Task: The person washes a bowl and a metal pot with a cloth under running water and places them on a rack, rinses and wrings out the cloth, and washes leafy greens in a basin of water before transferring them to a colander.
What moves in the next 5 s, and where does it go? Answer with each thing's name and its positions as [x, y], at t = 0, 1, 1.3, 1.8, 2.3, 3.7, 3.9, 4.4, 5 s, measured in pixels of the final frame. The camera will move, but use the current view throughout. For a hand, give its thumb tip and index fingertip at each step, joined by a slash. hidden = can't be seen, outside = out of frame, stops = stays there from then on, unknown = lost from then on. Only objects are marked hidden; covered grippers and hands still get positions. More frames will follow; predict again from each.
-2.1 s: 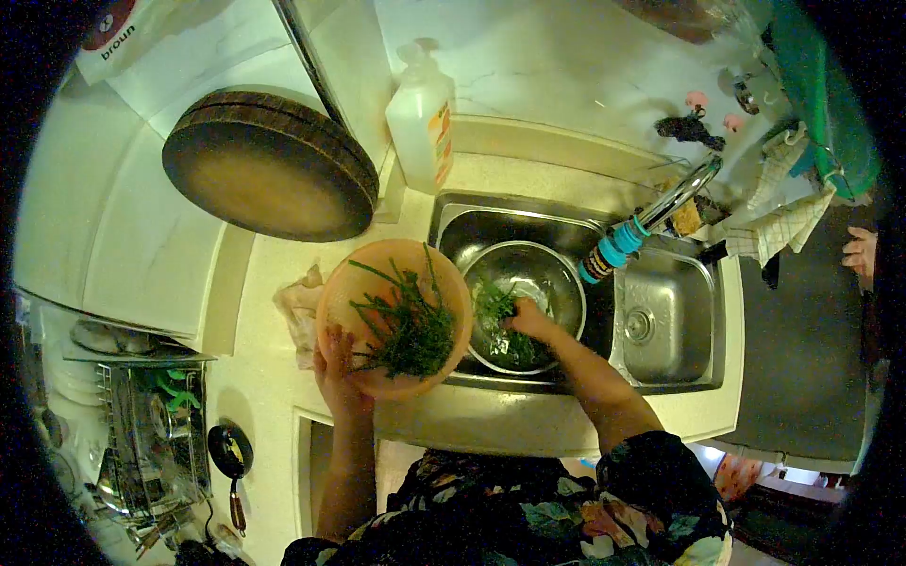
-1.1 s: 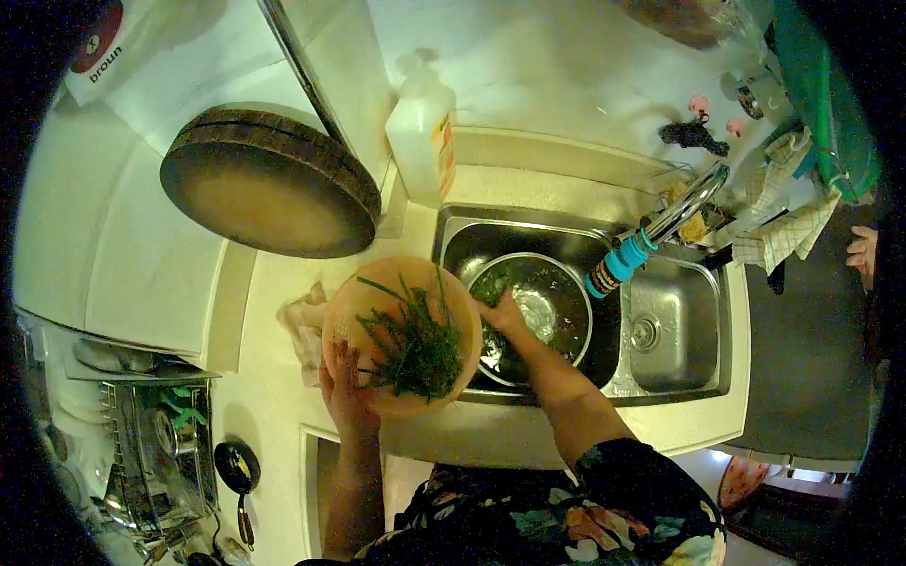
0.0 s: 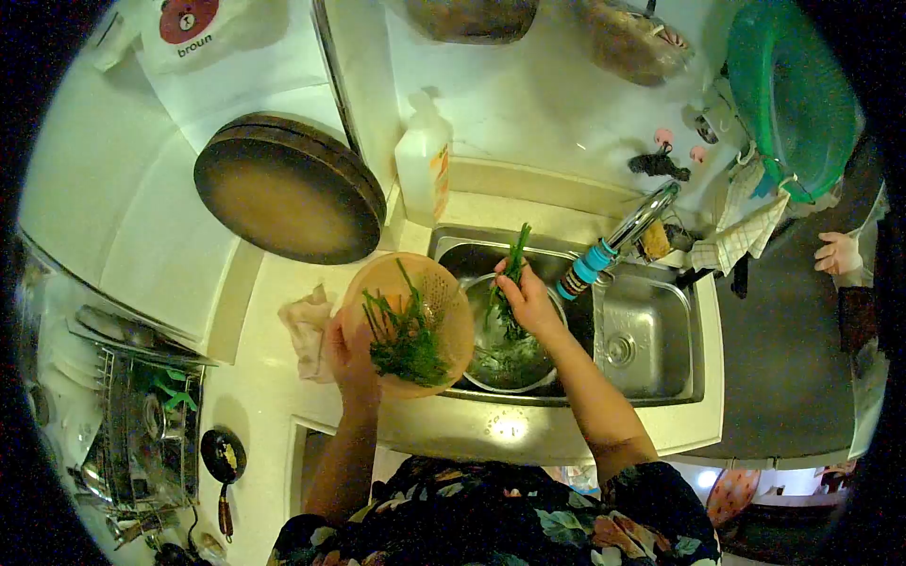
orange plastic colander: [408, 324] [465, 323] [473, 327] [454, 320] [456, 326] [391, 315] stops
bunch of long-stemmed leafy greens: [510, 280] [448, 306] [451, 314] [437, 319] [444, 323] hidden hidden hidden hidden
small bunch of leafy greens: hidden hidden hidden hidden hidden [525, 317] [518, 331] [492, 318] [500, 332]
left hand: [360, 326]/[353, 309] [408, 321]/[404, 301] [413, 323]/[411, 303] [396, 314]/[394, 297] [408, 319]/[403, 299] [332, 326]/[329, 315] [335, 328]/[332, 316] [339, 327]/[332, 315] [341, 323]/[337, 312]
right hand: [502, 278]/[502, 269] [461, 293]/[463, 270] [457, 276]/[464, 266] [466, 285]/[472, 269] [441, 273]/[452, 269] [524, 356]/[520, 320] [527, 347]/[524, 333] [502, 326]/[495, 310] [499, 341]/[502, 338]

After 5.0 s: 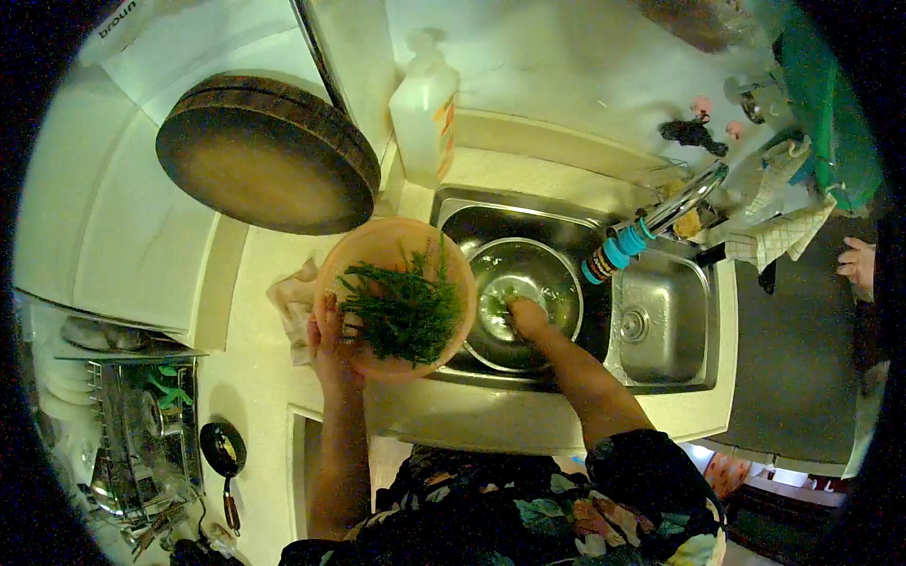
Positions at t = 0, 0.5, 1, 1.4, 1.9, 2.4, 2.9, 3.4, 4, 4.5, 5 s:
orange plastic colander: [395, 297] [395, 300] [397, 301] [395, 305] [404, 307] [376, 314] [362, 315] [345, 314] [374, 314] stops
small bunch of leafy greens: [510, 303] [524, 270] hidden hidden hidden hidden hidden hidden hidden hidden hidden
left hand: [332, 312]/[328, 297] [336, 315]/[331, 300] [334, 319]/[331, 305] [327, 325]/[322, 306] [340, 331]/[331, 311] [312, 326]/[313, 313] [301, 329]/[299, 315] [284, 331]/[286, 322] [316, 328]/[315, 314] stops
right hand: [508, 313]/[511, 308] [514, 299]/[520, 284] [482, 276]/[476, 268] [536, 316]/[553, 283] [507, 333]/[509, 323] [534, 334]/[539, 327] [529, 297]/[533, 297] [525, 308]/[529, 304] [514, 346]/[514, 342] [426, 293]/[420, 277] [377, 299]/[369, 287]

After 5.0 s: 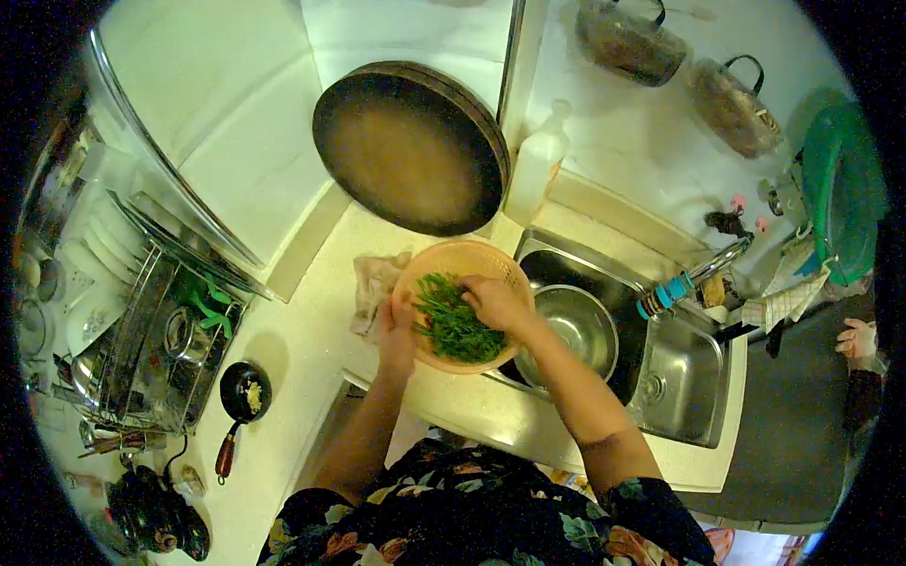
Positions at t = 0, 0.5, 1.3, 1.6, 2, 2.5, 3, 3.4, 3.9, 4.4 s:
steel basin with purple exterior: [563, 340] [563, 340] [563, 340] [560, 344] [550, 339] [585, 337] [620, 349] [651, 390] [712, 383] [682, 380]
left hand: [406, 303]/[404, 291] [375, 308]/[384, 299] [379, 343]/[381, 336] [374, 344]/[376, 338] [379, 343]/[381, 337] [381, 343]/[383, 340] [373, 347]/[376, 346] [366, 382]/[369, 373] [393, 440]/[389, 431] [412, 467]/[408, 459]
right hand: [467, 294]/[462, 283] [571, 383]/[570, 379] [556, 382]/[558, 370] [603, 342]/[611, 333] [595, 329]/[607, 323] [617, 325]/[625, 315] [668, 391]/[676, 350] [699, 413]/[705, 381] [743, 406]/[750, 384] [715, 386]/[721, 388]

